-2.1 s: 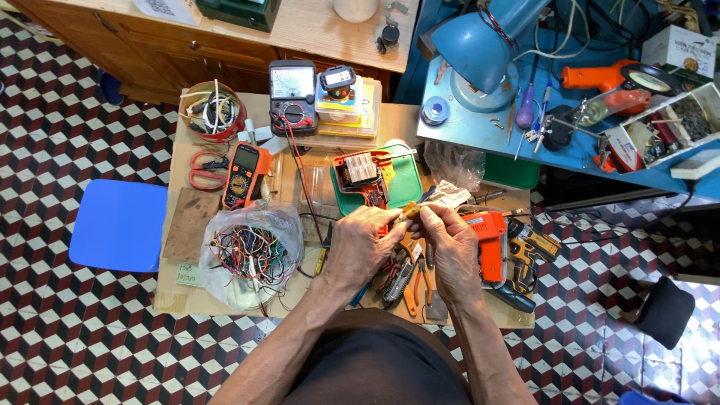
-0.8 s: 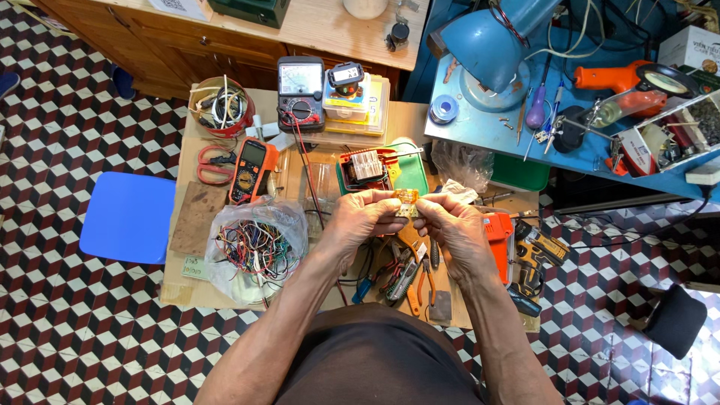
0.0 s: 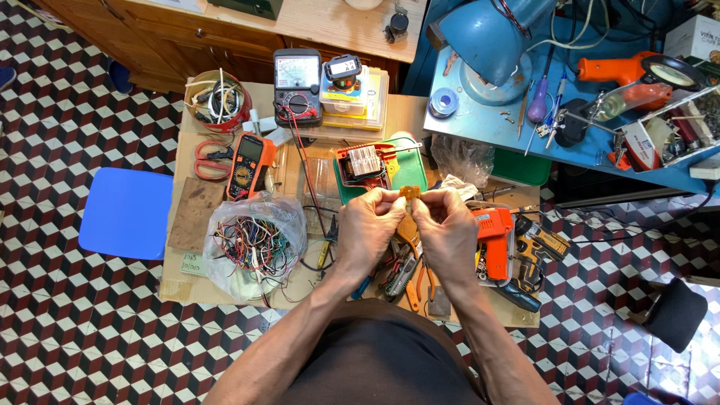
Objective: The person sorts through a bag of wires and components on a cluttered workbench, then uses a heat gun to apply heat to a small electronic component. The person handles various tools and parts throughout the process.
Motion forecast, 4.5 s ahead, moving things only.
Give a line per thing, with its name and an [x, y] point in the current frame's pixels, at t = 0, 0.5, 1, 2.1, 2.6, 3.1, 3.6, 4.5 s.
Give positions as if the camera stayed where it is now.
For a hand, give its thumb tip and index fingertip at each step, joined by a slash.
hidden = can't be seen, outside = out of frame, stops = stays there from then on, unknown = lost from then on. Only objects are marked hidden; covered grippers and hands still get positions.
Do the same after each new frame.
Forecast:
small circuit board: [409, 194] [405, 191] [404, 197] [393, 211] [383, 219] [378, 220] [373, 221] [348, 252]
left hand: [402, 204]/[401, 196] [400, 198]/[403, 191] [396, 208]/[404, 197] [388, 217]/[395, 210] [376, 229]/[380, 223] [371, 217]/[378, 213] [364, 214]/[373, 212] [345, 251]/[349, 250]
right hand: [413, 204]/[418, 203] [412, 205]/[417, 204] [413, 211]/[402, 203] [398, 233]/[391, 219] [382, 240]/[384, 231] [379, 233]/[378, 231] [378, 230]/[380, 229] [435, 281]/[436, 282]

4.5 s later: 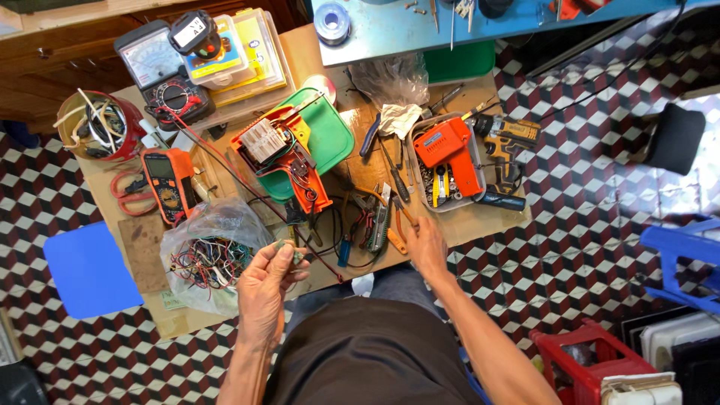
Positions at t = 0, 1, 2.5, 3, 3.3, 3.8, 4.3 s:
small circuit board: [289, 251] [362, 230] [382, 150] [355, 151] [355, 155] [363, 179] [363, 176]
red-handled long-nose pliers: [366, 225] hidden [424, 177] [399, 174] [393, 170] [395, 175] [396, 177]
left hand: [284, 253]/[291, 246] [354, 237]/[364, 217] [378, 165]/[379, 139] [354, 162]/[357, 138] [354, 169]/[358, 142] [357, 179]/[364, 160] [353, 175]/[359, 157]
right hand: [408, 225]/[411, 224] [375, 222]/[386, 216] [425, 215]/[428, 171] [401, 212]/[404, 172] [390, 206]/[394, 190] [390, 210]/[392, 180] [382, 210]/[386, 191]

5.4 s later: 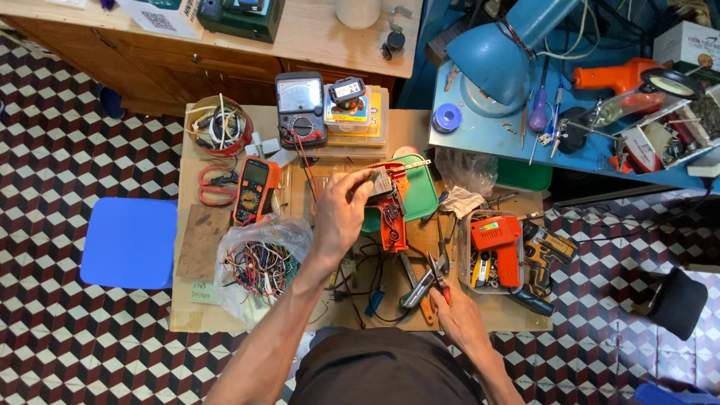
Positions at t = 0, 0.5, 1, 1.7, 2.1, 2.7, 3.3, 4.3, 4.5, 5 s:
red-handled long-nose pliers: [440, 279] [449, 260] [449, 256] [445, 263] stops
left hand: [368, 184]/[366, 172] [386, 178]/[380, 177] [387, 176]/[379, 175] [382, 173]/[374, 173] [381, 177]/[374, 174] [370, 187]/[366, 183] [361, 189]/[359, 182] [372, 184]/[359, 176] stops
right hand: [435, 291]/[437, 293] [446, 276]/[455, 272] [453, 273]/[457, 270] [493, 250]/[518, 235] [497, 250]/[525, 235] [390, 180]/[388, 173] [371, 181]/[372, 175] [446, 290]/[448, 277] [431, 293]/[439, 278] [430, 254]/[429, 249]

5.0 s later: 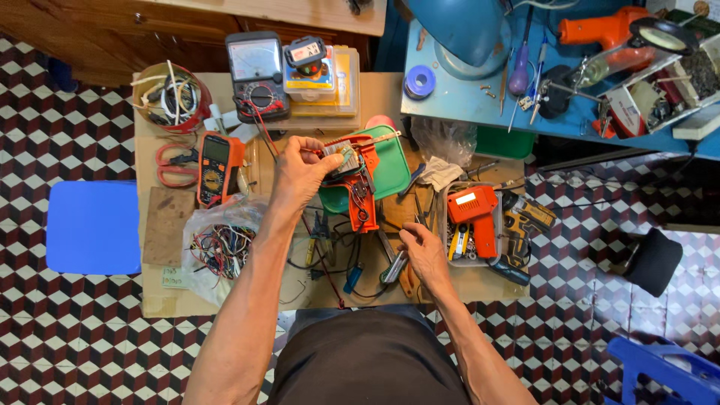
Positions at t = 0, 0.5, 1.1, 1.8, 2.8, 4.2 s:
small circuit board: [341, 153] [350, 152] [358, 148] hidden [343, 169] [343, 169]
orange soldering gun casing half: [608, 121] [608, 121] [608, 121] [608, 121] [608, 121] outside
white compartment box of small parts: [664, 92] [664, 92] [664, 92] [664, 92] [689, 86] outside
left hand: [337, 158]/[319, 148] [347, 153]/[335, 141] [354, 151]/[341, 141] [377, 144]/[380, 150] [643, 164]/[609, 154] [706, 128]/[691, 103]
right hand: [403, 232]/[403, 227] [407, 221]/[406, 213] [436, 217]/[432, 209] [457, 242]/[447, 236] [669, 114]/[655, 121] outside

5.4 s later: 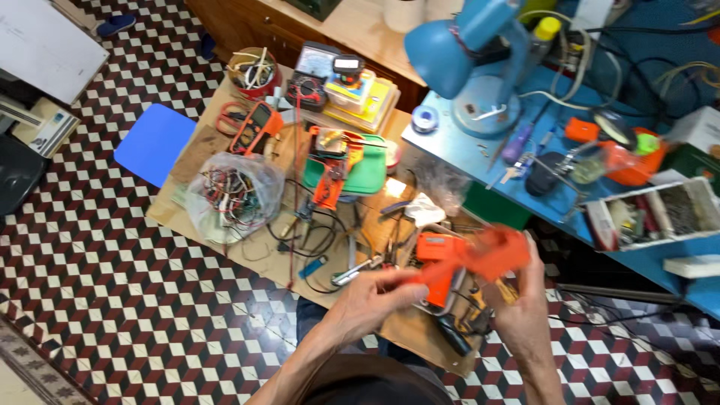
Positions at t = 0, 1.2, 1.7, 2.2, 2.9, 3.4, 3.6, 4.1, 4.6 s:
small circuit board: [334, 141] [334, 141] [334, 141] [334, 141] [326, 152] [325, 150] [330, 154] [335, 157] [329, 151]
orange soldering gun casing half: [475, 259] [331, 194] [328, 170] [365, 148] [356, 156] [363, 158] [364, 160] [363, 165] [349, 164]
left hand: [415, 293]/[416, 279] [262, 197]/[283, 217] [262, 191]/[279, 187] [272, 139]/[274, 129] [299, 141]/[297, 137] [304, 141]/[299, 139] [309, 144]/[305, 145] [316, 150]/[311, 143] [312, 142]/[312, 142]
right hand: [482, 279]/[524, 237] [314, 195]/[348, 175] [318, 164]/[343, 125] [352, 146]/[379, 115] [346, 151]/[373, 117] [351, 153]/[380, 122] [352, 154]/[381, 123] [353, 159]/[381, 129] [341, 159]/[364, 125]

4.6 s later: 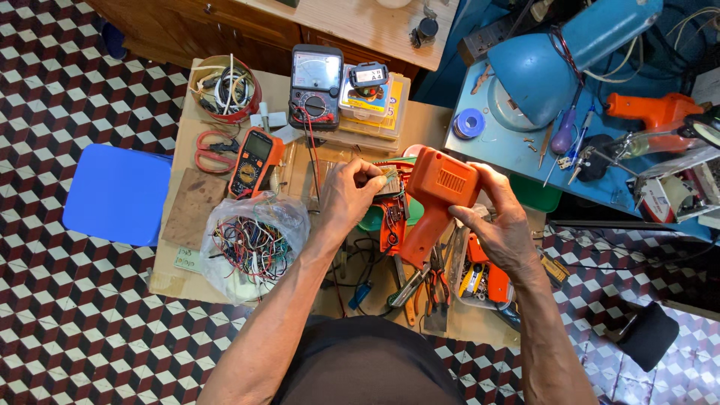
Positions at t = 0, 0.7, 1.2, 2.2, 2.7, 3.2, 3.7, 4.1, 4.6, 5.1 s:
small circuit board: [388, 175] [354, 179] [364, 218] [395, 175] [393, 181] [391, 178] [393, 181] [387, 181] stops
orange soldering gun casing half: [438, 199] [470, 200] [450, 243] [452, 239] [450, 233] [459, 218] [443, 212] [447, 198] [456, 210] [452, 206]
left hand: [383, 179]/[377, 176] [341, 184]/[342, 182] [356, 217]/[366, 205] [395, 172]/[397, 151] [396, 188]/[393, 171] [391, 187]/[378, 190] [350, 186]/[351, 171] [386, 186]/[376, 181] [382, 194]/[389, 176] [380, 193]/[369, 180]
right hand: [453, 211]/[471, 165] [481, 214]/[503, 176] [464, 257]/[487, 218] [468, 255]/[490, 215] [463, 248]/[483, 208] [473, 234]/[496, 192] [458, 225]/[477, 179] [461, 212]/[483, 168] [470, 225]/[491, 183] [465, 222]/[484, 178]

